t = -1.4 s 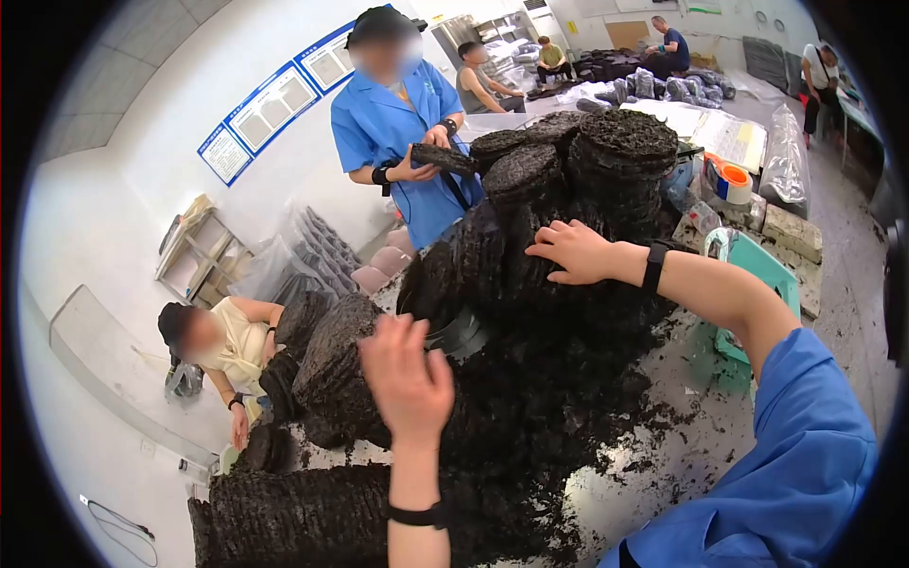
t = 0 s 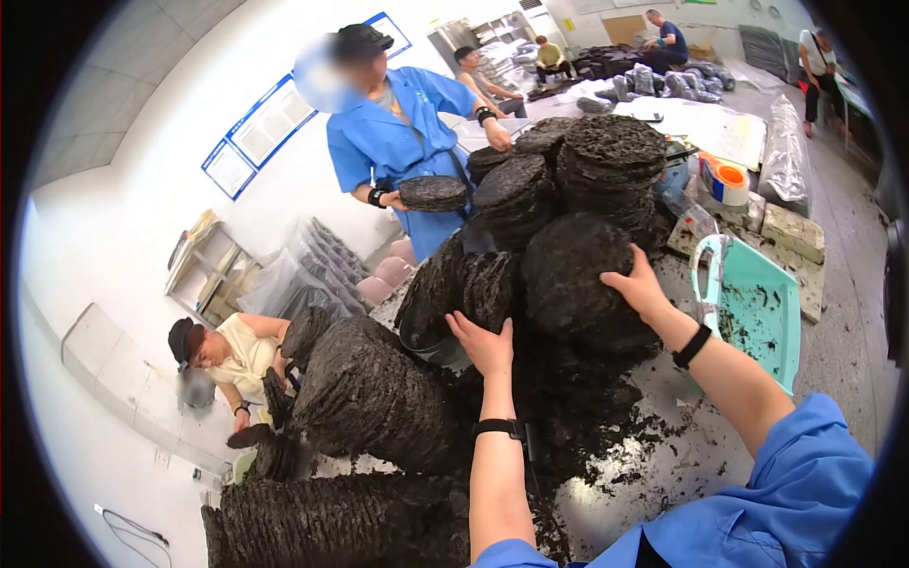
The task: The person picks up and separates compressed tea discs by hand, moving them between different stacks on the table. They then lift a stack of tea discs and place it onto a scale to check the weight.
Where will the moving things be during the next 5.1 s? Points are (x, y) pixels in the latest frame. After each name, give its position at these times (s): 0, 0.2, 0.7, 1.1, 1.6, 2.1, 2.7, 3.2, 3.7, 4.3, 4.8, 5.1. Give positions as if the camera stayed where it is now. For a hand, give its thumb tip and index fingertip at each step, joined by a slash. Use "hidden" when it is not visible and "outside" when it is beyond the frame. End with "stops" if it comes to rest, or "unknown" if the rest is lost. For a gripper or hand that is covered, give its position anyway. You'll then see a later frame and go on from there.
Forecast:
wide stack of dark discs: (579, 277) (597, 280) (615, 286) (616, 282) (622, 285) (621, 282) (622, 281) (623, 286) (622, 284) (618, 286) (619, 286) (607, 282)
small bunch of dark discs: (490, 290) (493, 292) (531, 305) (522, 302) hidden hidden hidden hidden hidden hidden hidden hidden
thick bunch of dark discs: (438, 291) (438, 291) (438, 291) (451, 284) (504, 262) (506, 256) (496, 252) (523, 279) (510, 282) (527, 255) (505, 261) (493, 280)
left hand: (507, 319)/(457, 308) (504, 324)/(463, 316) (550, 335)/(529, 308) (475, 317)/(427, 305) (506, 305)/(478, 283) (517, 317)/(473, 287) (492, 303)/(469, 279) (526, 319)/(507, 297) (536, 354)/(517, 310) (537, 302)/(539, 266) (500, 289)/(485, 270) (511, 322)/(503, 300)
right hand: (604, 275)/(628, 245) (631, 275)/(654, 255) (651, 285)/(675, 283) (652, 292)/(673, 284) (657, 296)/(677, 289) (655, 300)/(677, 293) (658, 303)/(680, 294) (655, 303)/(676, 291) (655, 297)/(676, 295) (656, 302)/(674, 295) (657, 300)/(673, 296) (641, 276)/(658, 263)

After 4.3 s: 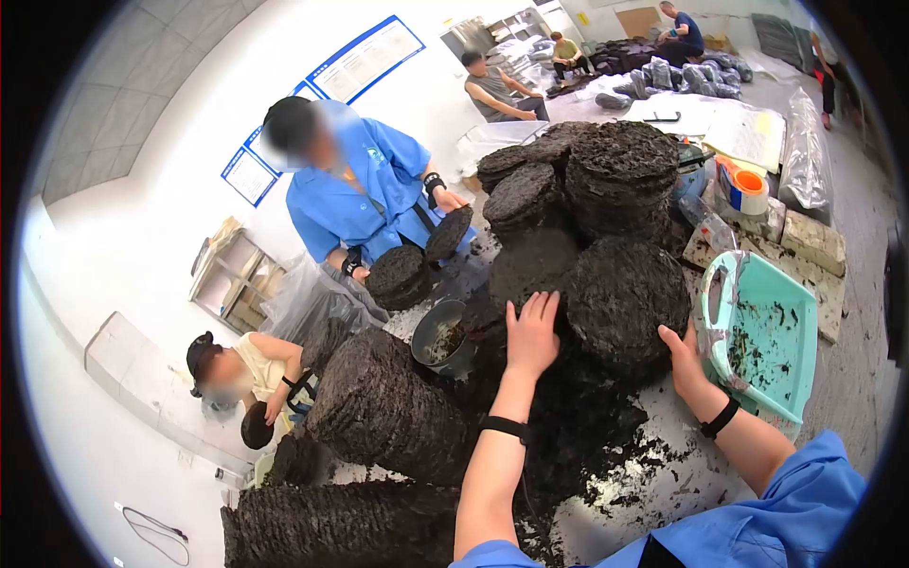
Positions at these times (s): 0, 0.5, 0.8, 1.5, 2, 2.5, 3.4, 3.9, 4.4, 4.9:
thick bunch of dark discs: (533, 274) (511, 280) (501, 298) (499, 311) stops
short stack of dark discs: hidden hidden hidden outside outside outside outside outside (581, 492) (567, 511)
left hand: (541, 325)/(542, 290) (502, 314)/(487, 295) (515, 343)/(508, 321) (451, 548)/(426, 542) (420, 507)/(415, 498) outside outside outside (540, 557)/(494, 533) outside/(544, 554)
right hand: (664, 326)/(685, 314) (664, 324)/(684, 316) (647, 300)/(669, 282) (635, 439)/(626, 397) (574, 546)/(551, 538) (576, 548)/(562, 541) (603, 566)/(588, 558) (564, 526)/(552, 506) (624, 509)/(626, 445) (619, 532)/(610, 474)

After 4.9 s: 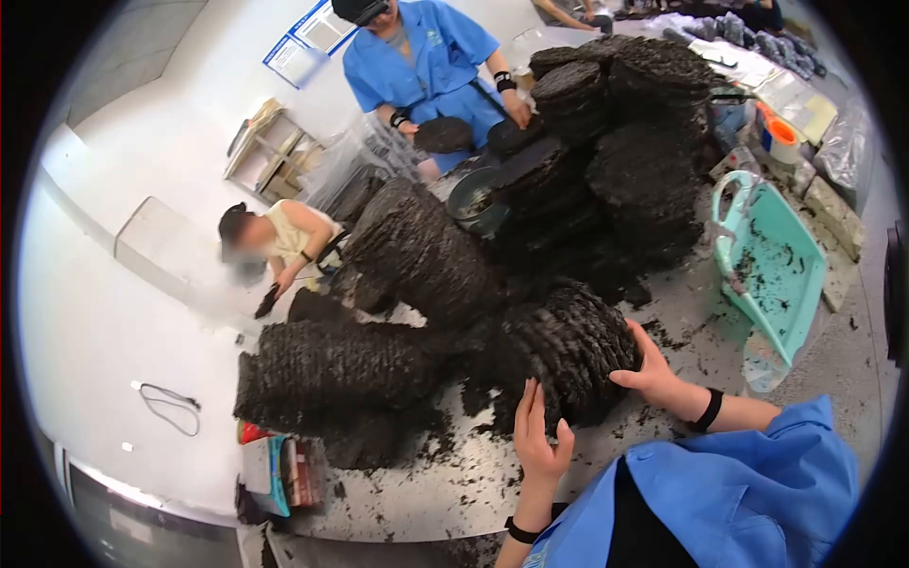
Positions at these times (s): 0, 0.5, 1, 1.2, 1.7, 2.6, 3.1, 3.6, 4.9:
short stack of dark discs: (565, 355) (604, 342) (593, 346) stops
dark round disc: hidden (476, 341) (498, 404) stops
dark round disc: hidden hidden hidden hidden hidden (585, 331) (585, 328) (582, 327) (574, 312)
left hand: (562, 416)/(538, 385) (458, 398)/(441, 382) (556, 405)/(534, 381) (597, 409)/(595, 391) (585, 419)/(589, 400) (570, 400)/(561, 385) (569, 386)/(548, 375) (566, 381)/(546, 372) (560, 368)/(550, 362)
right hand: (609, 379)/(609, 323) (640, 336)/(641, 291) (638, 324)/(642, 285) (608, 351)/(605, 340) (568, 386)/(571, 385) (665, 319)/(664, 305) (576, 366)/(573, 359) (578, 367)/(571, 362) (735, 262)/(735, 261)

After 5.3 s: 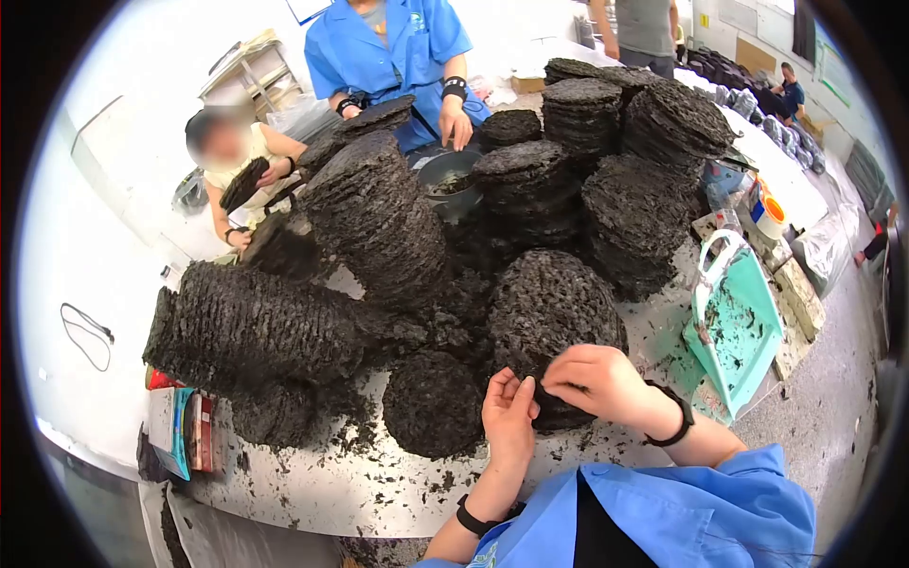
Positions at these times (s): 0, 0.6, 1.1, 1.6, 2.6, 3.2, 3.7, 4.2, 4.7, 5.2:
dark round disc: (554, 321) (544, 322) (559, 330) (558, 326) (422, 357) (556, 352) (564, 345) stops
dark round disc: hidden hidden hidden hidden hidden (420, 387) (420, 387) (420, 387) (416, 388) (440, 375)
left hand: (527, 379)/(514, 371) (522, 383)/(511, 376) (522, 386)/(515, 377) (529, 396)/(518, 384) (397, 420)/(385, 410) (564, 417)/(558, 383) (569, 431)/(577, 407) (575, 421)/(574, 400) (387, 406)/(358, 396) (401, 428)/(380, 412)
right hand: (559, 391)/(558, 385) (555, 382)/(560, 375) (696, 347)/(700, 335) (561, 389)/(562, 382) (609, 342)/(598, 325) (622, 339)/(622, 316) (548, 392)/(547, 388) (629, 344)/(626, 361) (574, 393)/(578, 389) (445, 429)/(438, 421)

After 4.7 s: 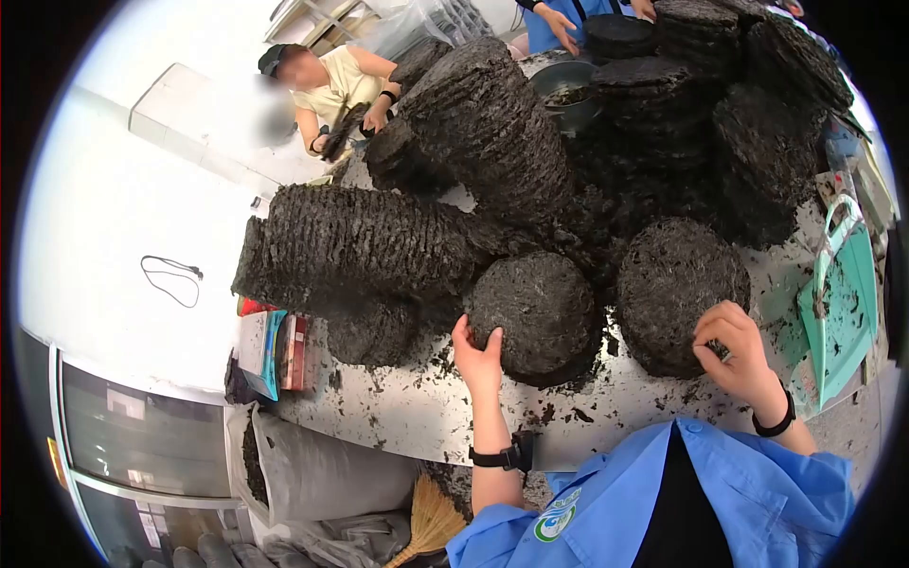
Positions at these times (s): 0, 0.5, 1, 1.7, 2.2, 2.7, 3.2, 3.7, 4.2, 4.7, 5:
dark round disc: (528, 312) (565, 304) (560, 308) (568, 311) (534, 310) (707, 288) (695, 282) (695, 282) (695, 282) hidden hidden
tall stack of dark discs: (355, 244) (355, 244) (355, 244) (355, 244) (355, 244) (355, 244) (355, 244) (355, 244) (355, 244) (360, 213) (330, 229)
left hand: (496, 330)/(465, 317) (514, 360)/(493, 341) (527, 366)/(506, 348) (519, 364)/(509, 347) (487, 354)/(477, 339) (713, 365)/(705, 303) (701, 363)/(709, 307) (470, 319)/(445, 303) (287, 247)/(289, 241) (316, 269)/(304, 257) (284, 324)/(271, 301)
right hand: (701, 345)/(706, 341) (564, 367)/(558, 357) (563, 362)/(566, 353) (567, 363)/(565, 356) (680, 400)/(683, 394) (778, 303)/(777, 278) (760, 305)/(758, 259) (758, 313)/(757, 263) (785, 260)/(777, 219) (423, 179)/(434, 189) (387, 186)/(399, 189)

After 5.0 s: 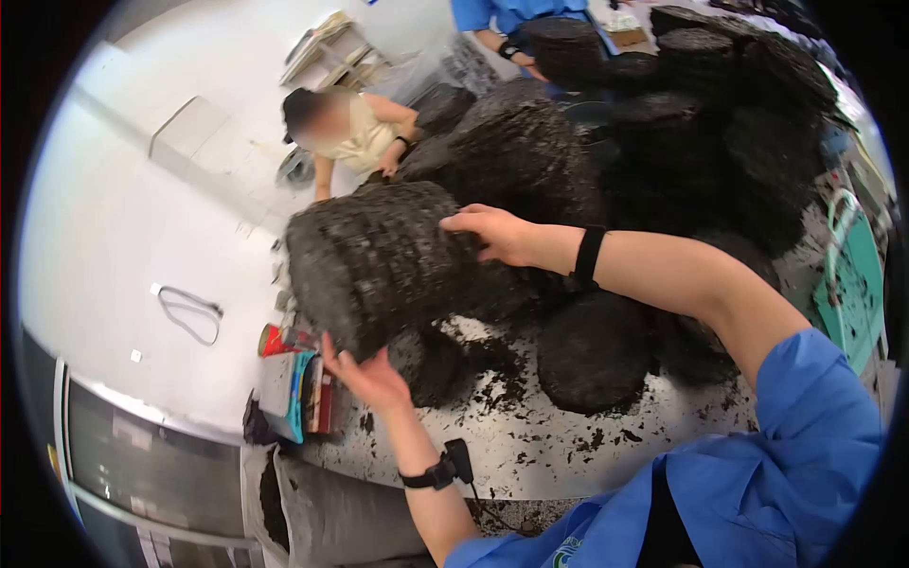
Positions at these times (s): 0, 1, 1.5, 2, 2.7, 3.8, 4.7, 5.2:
tall stack of dark discs: (381, 263) (653, 196) (670, 198) (691, 213) (685, 229) (687, 239) (689, 233) (699, 236)
thin bunch of dark discs: hidden hidden (548, 136) (578, 326) (641, 321) stops
dark round disc: hidden hidden hidden hidden hidden (652, 164) (539, 194) (713, 220)
left hand: (340, 353)/(322, 331) (685, 249)/(656, 200) (514, 241)/(509, 225) (525, 371)/(534, 363) (701, 291)/(698, 234) (617, 255)/(602, 226) (501, 275)/(513, 270) (713, 306)/(710, 240)
right hand: (448, 218)/(453, 223) (750, 235)/(737, 215) (741, 161)/(727, 131) (759, 179)/(752, 143) (778, 168)/(753, 145) (769, 191)/(754, 157) (761, 179)/(747, 151) (765, 198)/(750, 166)

